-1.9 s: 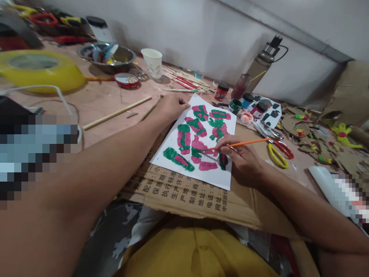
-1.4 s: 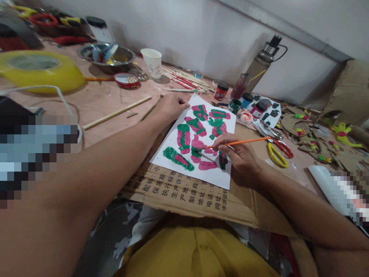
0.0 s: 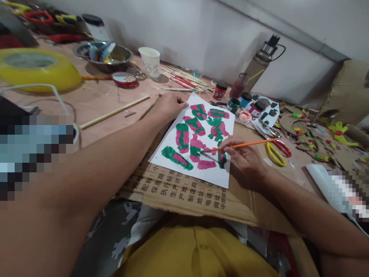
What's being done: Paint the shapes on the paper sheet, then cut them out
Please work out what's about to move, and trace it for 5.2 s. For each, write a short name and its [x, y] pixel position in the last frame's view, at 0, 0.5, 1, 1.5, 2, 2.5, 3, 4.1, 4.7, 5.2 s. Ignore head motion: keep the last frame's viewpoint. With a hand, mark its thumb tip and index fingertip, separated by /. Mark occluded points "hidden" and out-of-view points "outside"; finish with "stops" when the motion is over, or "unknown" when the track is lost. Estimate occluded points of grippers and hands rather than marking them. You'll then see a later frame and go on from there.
orange paintbrush: [238, 145] [241, 149] [242, 151] [278, 117] [256, 100] [273, 109] [241, 154] [236, 160] stops
right hand: [221, 148]/[218, 154] [223, 151]/[218, 157] [224, 153]/[217, 158] [254, 113]/[247, 118] [245, 98]/[241, 104] [255, 104]/[248, 111] [221, 154]/[215, 157] [220, 161]/[214, 162] stops

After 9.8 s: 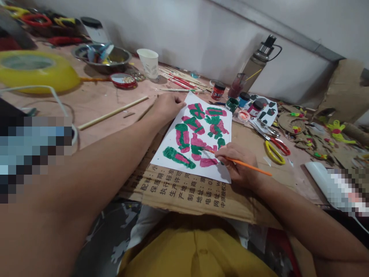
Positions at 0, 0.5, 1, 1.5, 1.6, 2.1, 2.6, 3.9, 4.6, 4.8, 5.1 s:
orange paintbrush: [235, 161] [233, 161] [235, 160] [235, 159] [236, 159] [229, 160] [235, 164] [238, 157] [239, 156] [240, 159] [243, 154]

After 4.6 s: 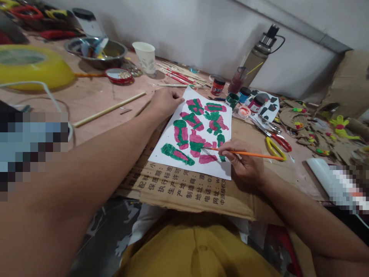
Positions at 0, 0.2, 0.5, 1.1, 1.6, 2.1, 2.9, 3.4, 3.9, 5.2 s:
orange paintbrush: [239, 153] [240, 156] [243, 150] [240, 153] [240, 153] [240, 153] [236, 155] [232, 155] [233, 156] [229, 152]
right hand: [222, 153]/[216, 157] [219, 156]/[214, 159] [221, 151]/[216, 154] [220, 154]/[213, 155] [219, 155]/[213, 156] [219, 155]/[214, 156] [215, 156]/[208, 157] [214, 158]/[207, 159] [214, 157]/[207, 159] [212, 155]/[205, 157]

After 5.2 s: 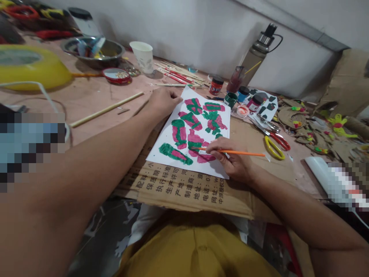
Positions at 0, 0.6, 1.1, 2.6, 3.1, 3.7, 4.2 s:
orange paintbrush: [227, 152] [232, 149] [255, 150] [262, 87] [248, 87] [259, 136] [246, 144]
right hand: [210, 154]/[204, 157] [215, 150]/[208, 153] [232, 148]/[225, 152] [249, 85]/[246, 92] [241, 89]/[238, 94] [237, 133]/[231, 139] [224, 145]/[221, 149]

